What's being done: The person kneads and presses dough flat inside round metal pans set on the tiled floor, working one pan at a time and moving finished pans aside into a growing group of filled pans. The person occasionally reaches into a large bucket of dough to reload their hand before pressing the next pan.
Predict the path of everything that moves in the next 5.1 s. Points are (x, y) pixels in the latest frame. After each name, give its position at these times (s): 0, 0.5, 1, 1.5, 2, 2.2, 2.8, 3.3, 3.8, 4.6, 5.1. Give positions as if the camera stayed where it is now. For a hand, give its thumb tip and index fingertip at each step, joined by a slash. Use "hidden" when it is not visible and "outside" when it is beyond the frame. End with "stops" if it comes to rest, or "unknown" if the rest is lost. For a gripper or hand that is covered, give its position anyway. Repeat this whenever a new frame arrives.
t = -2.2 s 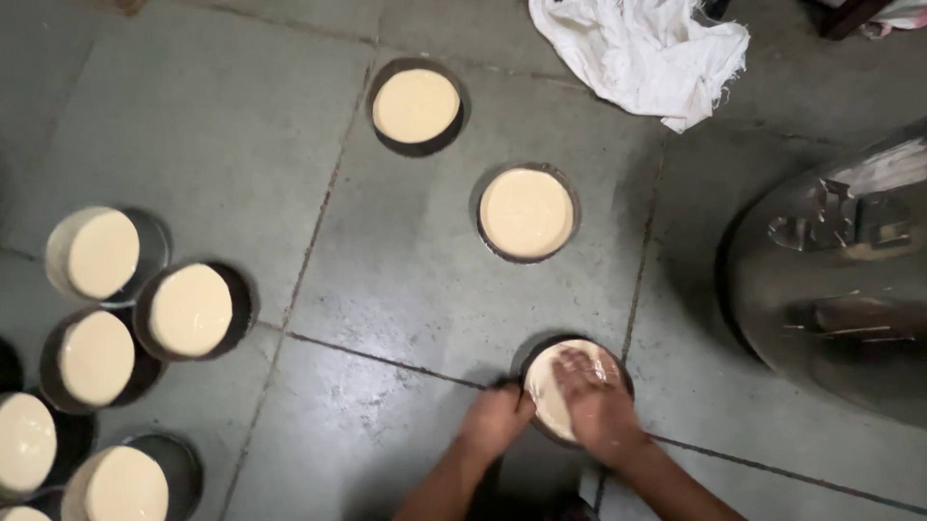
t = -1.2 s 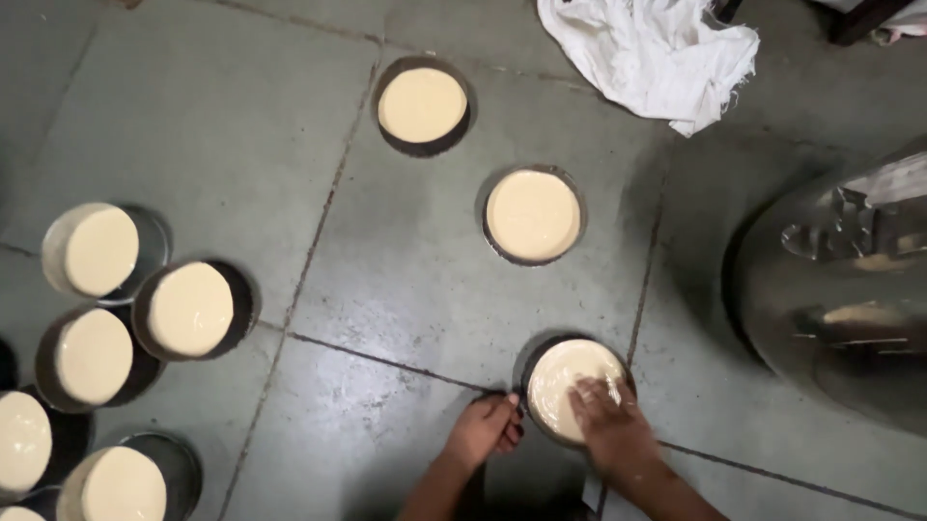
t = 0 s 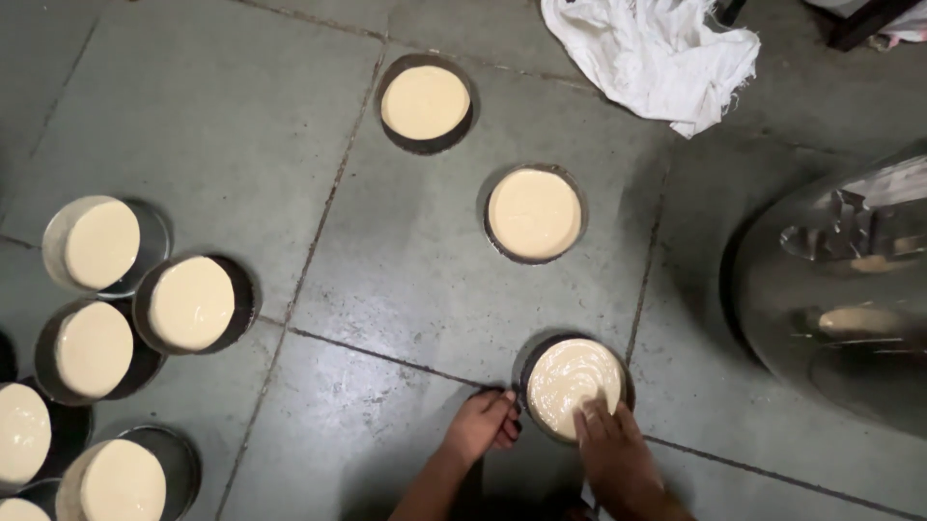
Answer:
right hand: (594, 449)/(582, 406) (558, 408)/(552, 386) (612, 369)/(626, 387) (605, 412)/(583, 386) (595, 407)/(576, 396) (593, 406)/(576, 397) (610, 441)/(582, 415) (566, 425)/(554, 409) (563, 427)/(548, 409) (602, 401)/(589, 385) (607, 418)/(594, 401)

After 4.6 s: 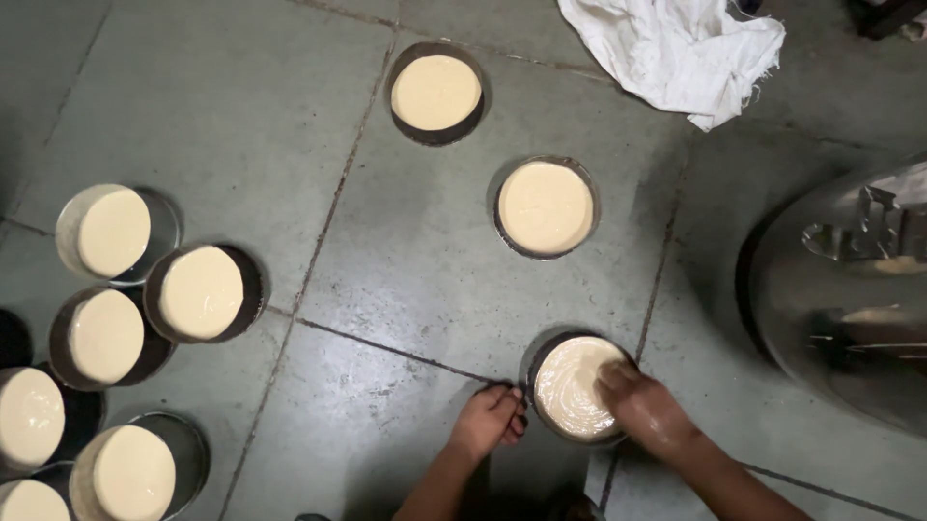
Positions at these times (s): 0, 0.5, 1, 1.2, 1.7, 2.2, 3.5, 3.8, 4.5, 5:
round metal pan of dough: (584, 386) (584, 386) (584, 386) (584, 386) (584, 386) (584, 386) (584, 386) (581, 387) (341, 360) (230, 384)
left hand: (517, 391)/(520, 413) (518, 393)/(520, 415) (518, 392)/(522, 412) (517, 392)/(520, 412) (519, 393)/(521, 413) (520, 393)/(522, 414) (517, 391)/(521, 408) (546, 411)/(519, 372) (321, 403)/(318, 390) (257, 457)/(267, 444)
right hand: (614, 401)/(601, 384) (618, 418)/(606, 400) (586, 430)/(575, 418) (608, 380)/(577, 386) (613, 384)/(619, 391) (613, 411)/(590, 393) (630, 439)/(601, 410) (621, 371)/(592, 375) (613, 255)/(614, 253) (596, 256)/(587, 242)

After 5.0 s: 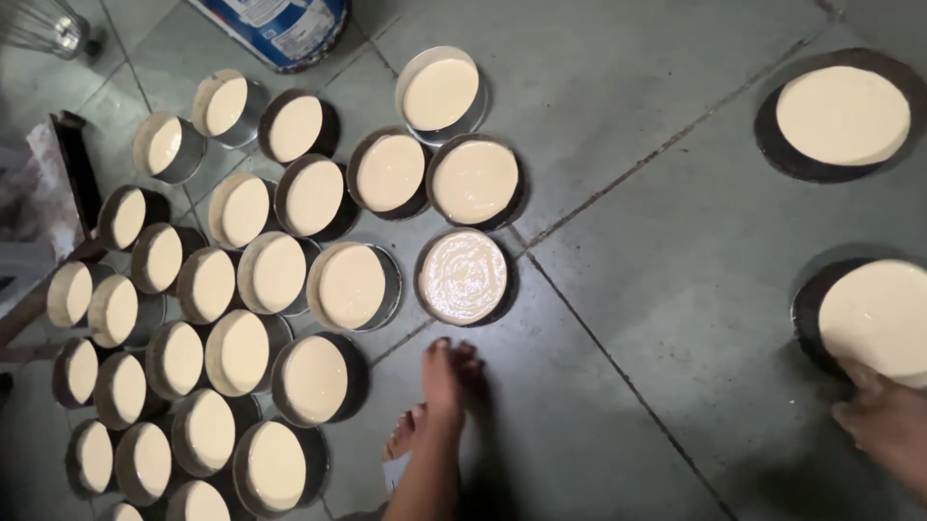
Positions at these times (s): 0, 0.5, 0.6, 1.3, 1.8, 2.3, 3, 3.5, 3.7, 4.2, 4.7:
round metal pan of dough: (873, 323) (788, 455) (763, 471) (763, 481) (784, 497) (754, 491) (742, 482) (756, 483) (745, 488) (743, 502) (750, 507)
left hand: (445, 344)/(452, 339) (598, 361)/(598, 362) (648, 380)/(639, 381) (649, 434)/(641, 436) (705, 435)/(673, 429) (667, 500)/(654, 514) outside (685, 452)/(661, 448) (667, 496)/(658, 514) (699, 450)/(667, 441) (664, 470)/(649, 497)
right hand: (872, 409)/(873, 388) outside/(744, 503) outside/(744, 512) (717, 508)/(710, 471) (713, 496)/(710, 460) (741, 504)/(740, 464) (728, 496)/(719, 453) (742, 486)/(741, 452) (720, 506)/(717, 471) (716, 498)/(715, 465) (751, 520)/(757, 480)

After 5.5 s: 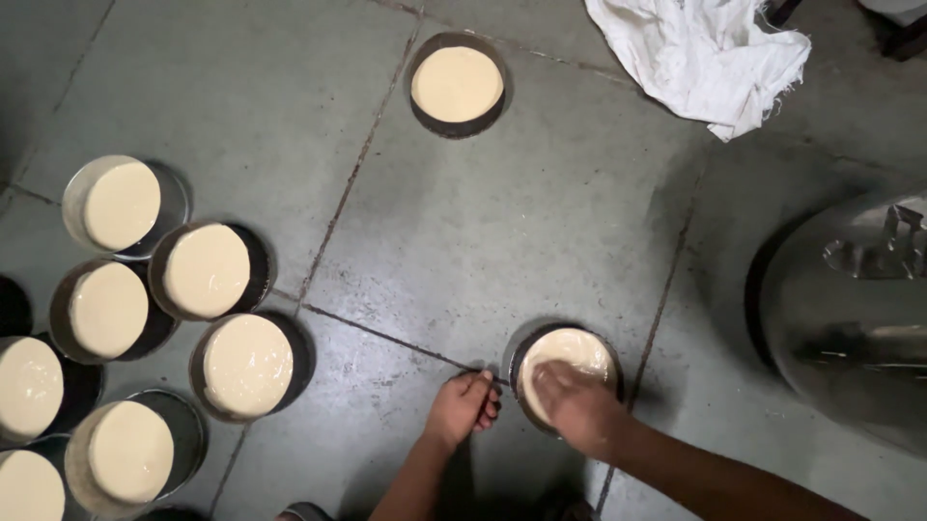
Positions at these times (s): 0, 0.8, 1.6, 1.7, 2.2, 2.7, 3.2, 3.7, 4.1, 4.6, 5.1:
right hand: (559, 402)/(540, 370) (586, 388)/(576, 357) (584, 403)/(573, 379) (577, 398)/(561, 368) (594, 403)/(585, 377) (585, 440)/(568, 408) (605, 338)/(587, 352) (596, 388)/(577, 375) (589, 395)/(572, 388) (591, 392)/(576, 386) (601, 421)/(567, 400)

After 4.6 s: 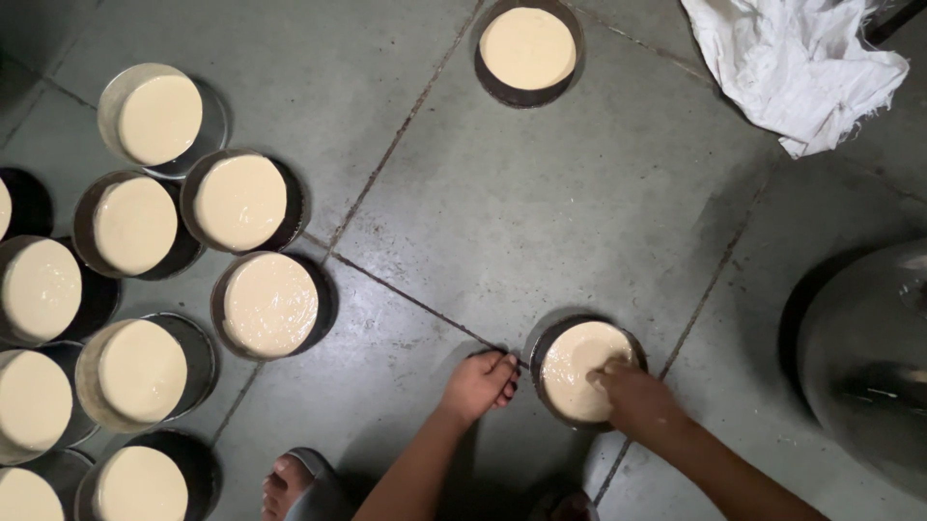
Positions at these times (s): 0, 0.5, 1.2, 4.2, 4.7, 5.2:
round metal pan of dough: (527, 51) (527, 51) (527, 51) (546, 302) (567, 362) (555, 368)
left hand: (512, 358)/(512, 381) (511, 359)/(513, 381) (510, 354)/(511, 374) (558, 414)/(536, 347) (519, 319)/(498, 321) (513, 409)/(513, 431)
right hand: (608, 388)/(593, 380) (620, 418)/(591, 393) (643, 346)/(647, 379) unknown

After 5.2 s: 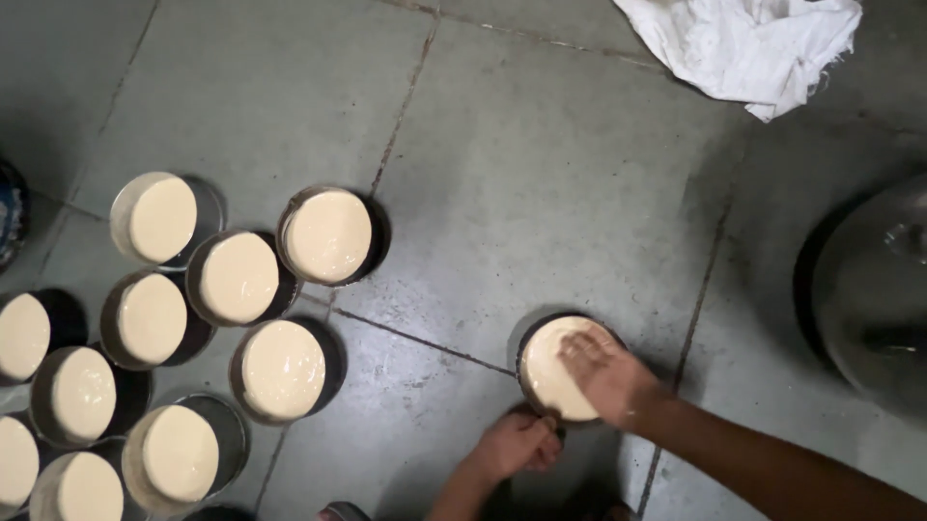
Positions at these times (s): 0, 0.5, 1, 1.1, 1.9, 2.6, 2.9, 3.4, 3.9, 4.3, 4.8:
round metal pan of dough: (571, 369) (581, 378) (598, 374) (596, 375) (601, 384) (607, 387) (603, 381) (616, 392) (615, 383) (620, 390) (609, 381)
left hand: (540, 416)/(545, 438) (533, 381)/(521, 387) (528, 355)/(523, 366) (542, 351)/(526, 361) (547, 358)/(530, 366) (553, 371)/(535, 380) (556, 392)/(542, 397) (563, 381)/(546, 385) (574, 415)/(578, 443) (568, 371)/(551, 380) (566, 407)/(566, 439)
right hand: (583, 398)/(568, 365) (599, 395)/(583, 360) (598, 405)/(577, 369) (589, 406)/(564, 371) (591, 408)/(572, 374) (610, 412)/(598, 378) (616, 396)/(600, 357) (615, 411)/(597, 377) (608, 406)/(585, 371) (607, 403)/(587, 370) (617, 395)/(598, 358)

